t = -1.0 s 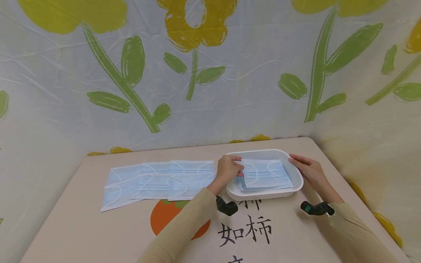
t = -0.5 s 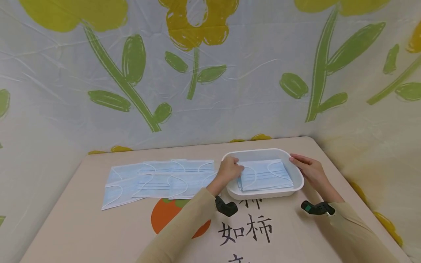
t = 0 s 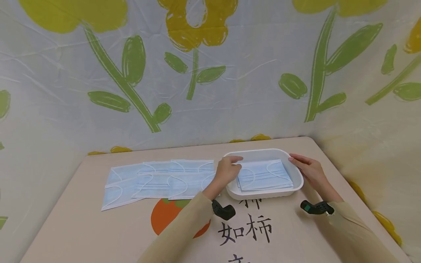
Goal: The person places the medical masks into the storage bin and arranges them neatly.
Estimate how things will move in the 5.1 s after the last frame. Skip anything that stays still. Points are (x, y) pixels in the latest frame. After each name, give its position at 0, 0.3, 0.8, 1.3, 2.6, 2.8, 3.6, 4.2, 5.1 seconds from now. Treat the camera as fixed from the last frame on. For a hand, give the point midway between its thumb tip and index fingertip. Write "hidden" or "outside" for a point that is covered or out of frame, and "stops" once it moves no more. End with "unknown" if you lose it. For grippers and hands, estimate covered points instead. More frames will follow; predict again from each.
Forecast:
left hand: (248, 161) (244, 157) (229, 158) (205, 163) (178, 175) (177, 177) (179, 180) (180, 177) (176, 171)

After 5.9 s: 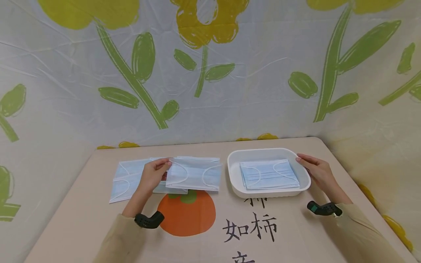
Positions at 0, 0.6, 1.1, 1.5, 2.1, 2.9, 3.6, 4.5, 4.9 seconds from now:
light blue medical mask: (194, 175) (194, 170) (204, 166) (220, 166) (234, 164) (248, 162) (260, 164) (269, 166) (272, 166)
left hand: (177, 162) (176, 156) (185, 151) (201, 151) (216, 151) (232, 148) (244, 150) (254, 152) (256, 153)

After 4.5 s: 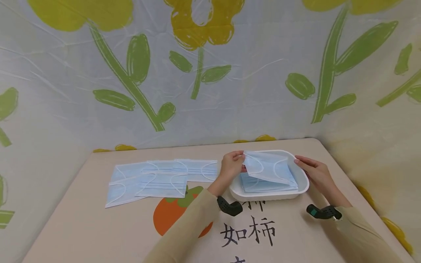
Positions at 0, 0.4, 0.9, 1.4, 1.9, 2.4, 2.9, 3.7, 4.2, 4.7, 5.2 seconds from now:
left hand: (252, 154) (253, 156) (254, 158) (254, 163) (251, 165) (249, 163) (250, 163) (229, 159) (206, 158) (191, 164) (179, 164)

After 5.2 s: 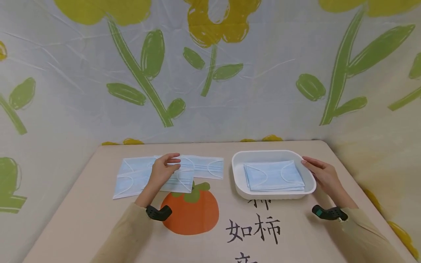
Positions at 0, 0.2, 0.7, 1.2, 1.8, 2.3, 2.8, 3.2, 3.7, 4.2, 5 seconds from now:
light blue medical mask: (172, 180) (172, 180) (172, 180) (172, 180) (172, 180) (172, 180) (170, 180) (172, 180) (175, 179) (178, 178) (188, 176)
left hand: (187, 159) (182, 160) (168, 162) (160, 164) (157, 166) (155, 169) (156, 171) (156, 171) (158, 168) (160, 167) (169, 164)

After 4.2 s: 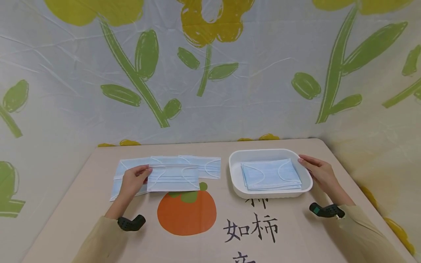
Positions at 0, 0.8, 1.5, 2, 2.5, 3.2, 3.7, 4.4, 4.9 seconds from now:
light blue medical mask: (174, 179) (183, 177) (198, 173) (211, 168) (224, 168) (243, 170) (251, 167) (265, 165) (269, 165)
left hand: (157, 168) (166, 164) (181, 157) (194, 154) (207, 153) (225, 155) (235, 152) (249, 150) (253, 152)

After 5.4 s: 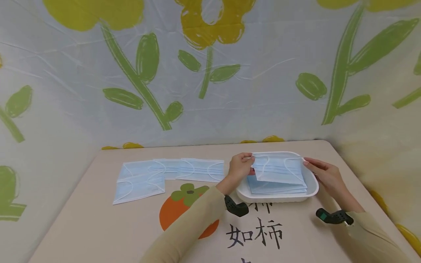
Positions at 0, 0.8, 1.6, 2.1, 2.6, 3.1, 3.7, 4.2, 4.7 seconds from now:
light blue medical mask: (278, 169) (277, 172) (279, 174) (277, 175) stops
left hand: (261, 156) (260, 159) (261, 162) (259, 163) (256, 164) (253, 161) (246, 160) (227, 162) (211, 164)

